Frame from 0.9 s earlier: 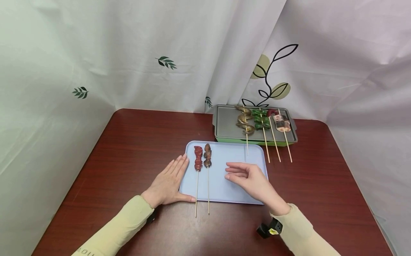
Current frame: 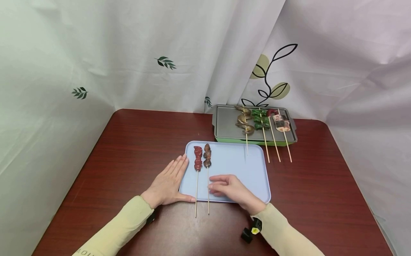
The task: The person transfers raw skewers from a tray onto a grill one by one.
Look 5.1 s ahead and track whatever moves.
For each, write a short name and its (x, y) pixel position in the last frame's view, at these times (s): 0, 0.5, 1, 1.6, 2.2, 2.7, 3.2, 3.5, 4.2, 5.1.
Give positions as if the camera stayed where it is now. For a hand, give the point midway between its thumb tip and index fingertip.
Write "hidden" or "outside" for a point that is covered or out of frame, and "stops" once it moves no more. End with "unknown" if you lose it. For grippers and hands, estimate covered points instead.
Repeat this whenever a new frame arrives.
brown meat skewer: (207, 168) (207, 167) (209, 167) (212, 167) (212, 166) (212, 164) (214, 160) (216, 153) (230, 133) (233, 120)
right hand: (207, 185) (205, 188) (207, 187) (211, 187) (212, 188) (212, 188) (215, 184) (217, 178) (230, 158) (232, 138)

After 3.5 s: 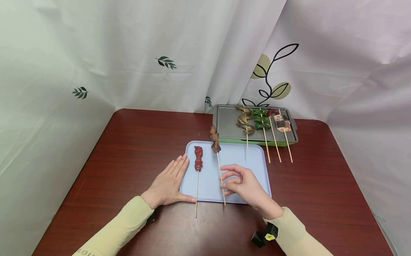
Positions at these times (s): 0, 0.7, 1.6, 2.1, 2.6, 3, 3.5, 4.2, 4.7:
brown meat skewer: (217, 153) (231, 133) (234, 120) (235, 126) stops
right hand: (218, 179) (231, 158) (232, 138) (234, 139) (236, 138) (236, 138) (231, 145) (215, 166) (205, 179)

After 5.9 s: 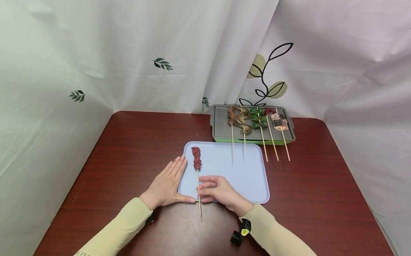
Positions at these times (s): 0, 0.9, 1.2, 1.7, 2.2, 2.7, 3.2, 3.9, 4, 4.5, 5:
red meat skewer: (198, 171) (200, 170) (201, 170) (201, 169) (201, 167) (209, 147) (221, 128) (223, 120) (223, 122) (222, 125) (222, 127)
right hand: (195, 188) (199, 188) (200, 190) (201, 191) (202, 189) (210, 170) (220, 151) (222, 136) (222, 136) (221, 138) (226, 135)

